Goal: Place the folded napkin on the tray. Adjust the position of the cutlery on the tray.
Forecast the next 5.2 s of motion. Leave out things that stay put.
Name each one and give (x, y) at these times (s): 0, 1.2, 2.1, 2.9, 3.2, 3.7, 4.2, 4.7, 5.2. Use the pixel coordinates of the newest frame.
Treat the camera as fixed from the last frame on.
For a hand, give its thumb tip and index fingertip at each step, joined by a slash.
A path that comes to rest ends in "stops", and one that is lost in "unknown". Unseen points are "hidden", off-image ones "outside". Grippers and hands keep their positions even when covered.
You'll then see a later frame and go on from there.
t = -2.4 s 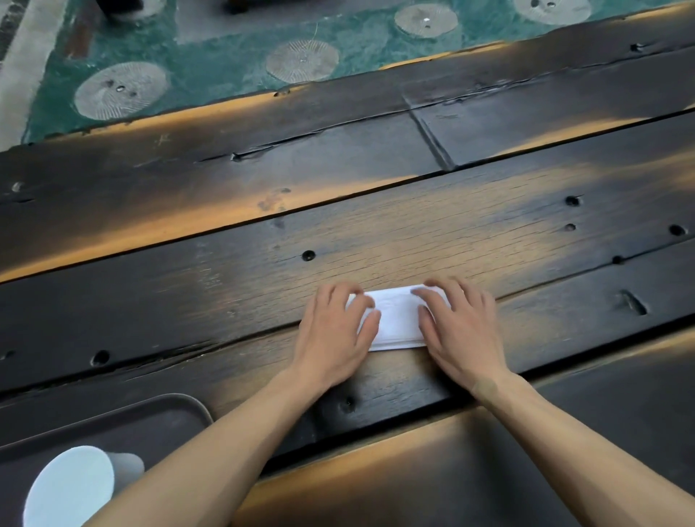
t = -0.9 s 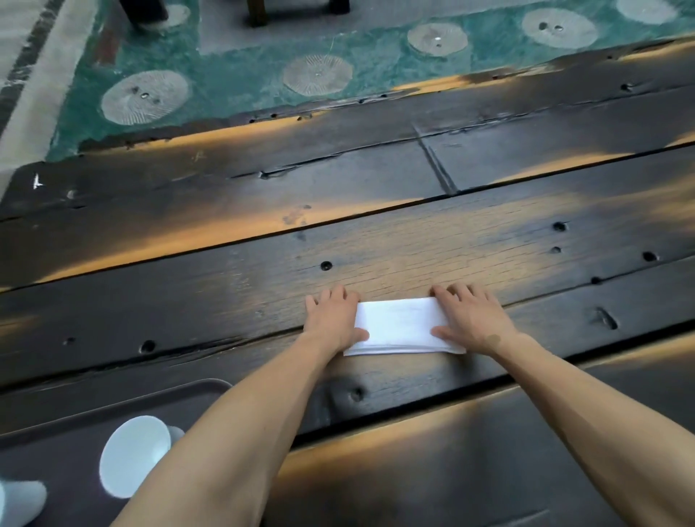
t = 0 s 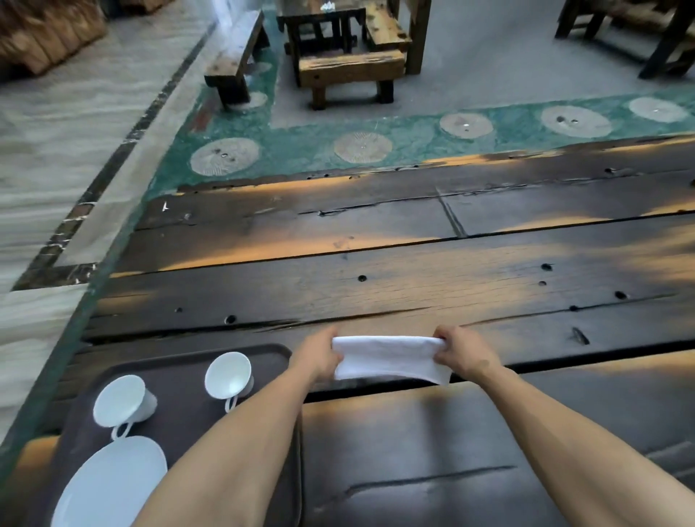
white folded napkin: (390, 358) (226, 484) (227, 480) (229, 477) (234, 477) stops
left hand: (337, 351)/(336, 336) (159, 491)/(162, 468) (175, 473)/(180, 455) (183, 505)/(192, 466) (178, 524)/(185, 488) outside/(132, 502) (93, 501)/(98, 479) (77, 456)/(83, 439) (104, 430)/(111, 380)
right hand: (444, 354)/(437, 347) (288, 473)/(278, 434) (282, 471)/(278, 433) (232, 504)/(258, 481) (217, 519)/(233, 482) (195, 507)/(211, 496) (163, 485)/(182, 476) (129, 445)/(149, 441) (127, 433)/(142, 385)

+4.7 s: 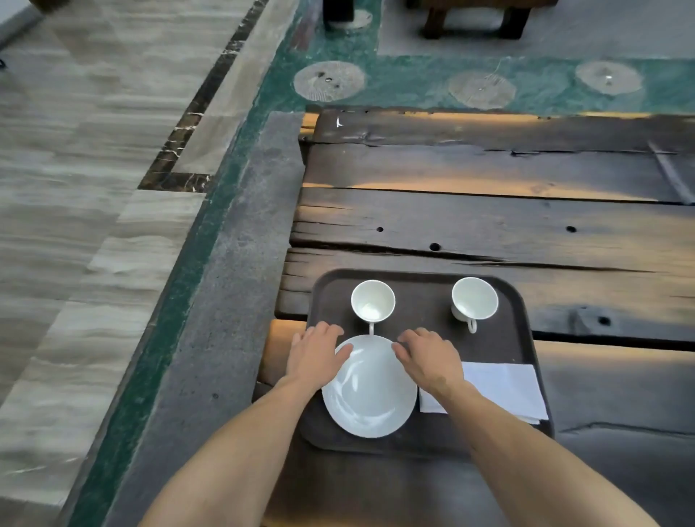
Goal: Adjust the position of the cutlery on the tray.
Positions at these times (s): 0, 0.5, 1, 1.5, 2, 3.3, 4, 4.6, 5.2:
left hand: (349, 338)/(341, 326) (361, 322)/(357, 280) (368, 319)/(359, 285) (362, 316)/(354, 281) (364, 317)/(355, 282) (397, 358)/(383, 340) (454, 327)/(439, 294) (472, 318)/(459, 281) (471, 323)/(456, 285)
right hand: (398, 339)/(402, 340) (380, 329)/(387, 290) (364, 320)/(380, 292) (359, 317)/(375, 290) (361, 317)/(378, 294) (443, 354)/(446, 340) (496, 328)/(503, 306) (473, 323)/(481, 288) (466, 322)/(478, 291)

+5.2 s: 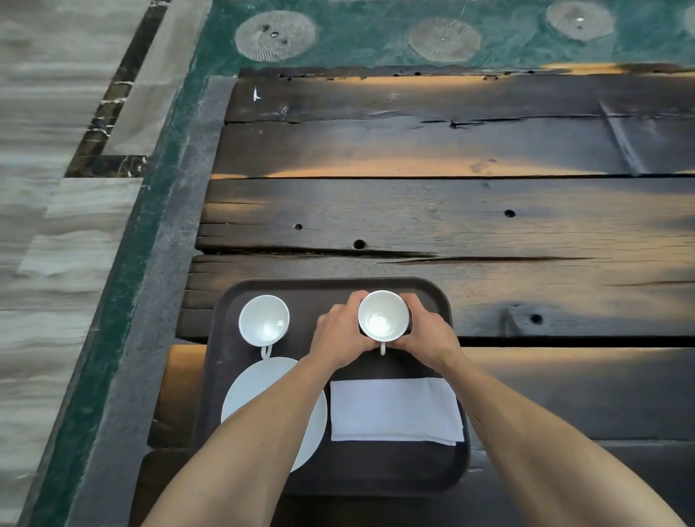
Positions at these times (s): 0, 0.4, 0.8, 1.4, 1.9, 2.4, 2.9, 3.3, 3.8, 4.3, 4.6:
left hand: (384, 341)/(369, 297) (384, 341)/(368, 299) (385, 340)/(368, 301) (380, 343)/(367, 302) (353, 374)/(343, 333) (282, 421)/(277, 390) (235, 425)/(233, 385) (233, 428)/(233, 384) (219, 427)/(221, 385) stops
right hand: (378, 341)/(394, 301) (379, 342)/(395, 303) (378, 341)/(394, 303) (383, 342)/(397, 304) (391, 367)/(403, 349) (344, 417)/(354, 386) (319, 427)/(325, 391) (323, 428)/(324, 389) (310, 432)/(309, 397) (312, 429)/(305, 384) (310, 431)/(305, 391)

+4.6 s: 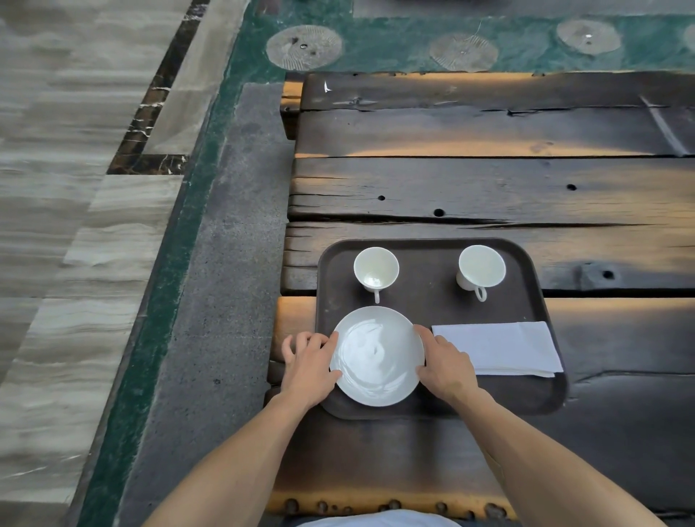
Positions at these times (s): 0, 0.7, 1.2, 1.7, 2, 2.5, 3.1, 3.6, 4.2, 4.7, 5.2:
left hand: (338, 364)/(334, 327) (339, 365)/(336, 328) (336, 363)/(335, 327) (338, 361)/(337, 330) (374, 359)/(366, 333) (455, 369)/(442, 353) (463, 352)/(451, 334) (449, 341)/(439, 316) (433, 324)/(434, 324) (422, 324)/(426, 319) (451, 338)/(451, 317)
right hand: (427, 362)/(414, 331) (428, 359)/(416, 336) (428, 361)/(415, 335) (431, 362)/(419, 338) (443, 357)/(442, 338) (524, 365)/(516, 352) (529, 353)/(522, 343) (536, 335)/(524, 321) (546, 320)/(528, 321) (533, 319)/(517, 317) (504, 343)/(499, 322)

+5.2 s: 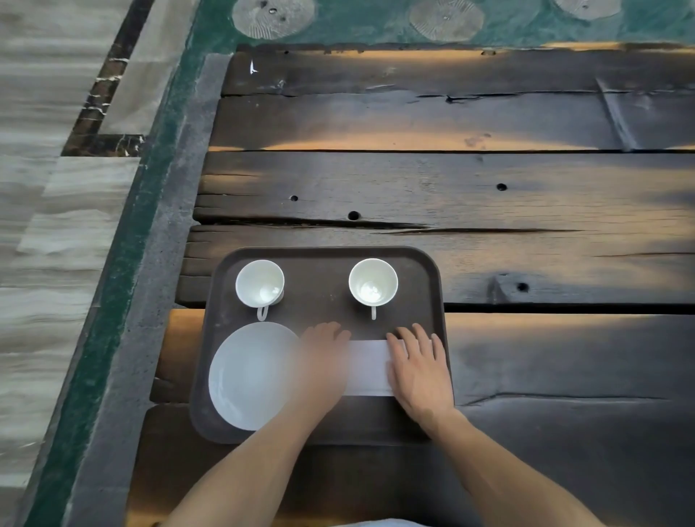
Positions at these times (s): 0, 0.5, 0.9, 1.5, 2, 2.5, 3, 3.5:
left hand: (340, 358)/(344, 334) (364, 373)/(355, 339) (365, 373)/(355, 340) (367, 367)/(359, 333) (368, 365)/(362, 336) (370, 364)/(363, 331) (368, 390)/(359, 356) (343, 415)/(332, 399)
right hand: (392, 365)/(393, 340) (376, 371)/(382, 335) (373, 375)/(382, 340) (378, 368)/(385, 333) (373, 371)/(380, 338) (374, 369)/(381, 332) (398, 392)/(395, 355) (400, 405)/(400, 388)

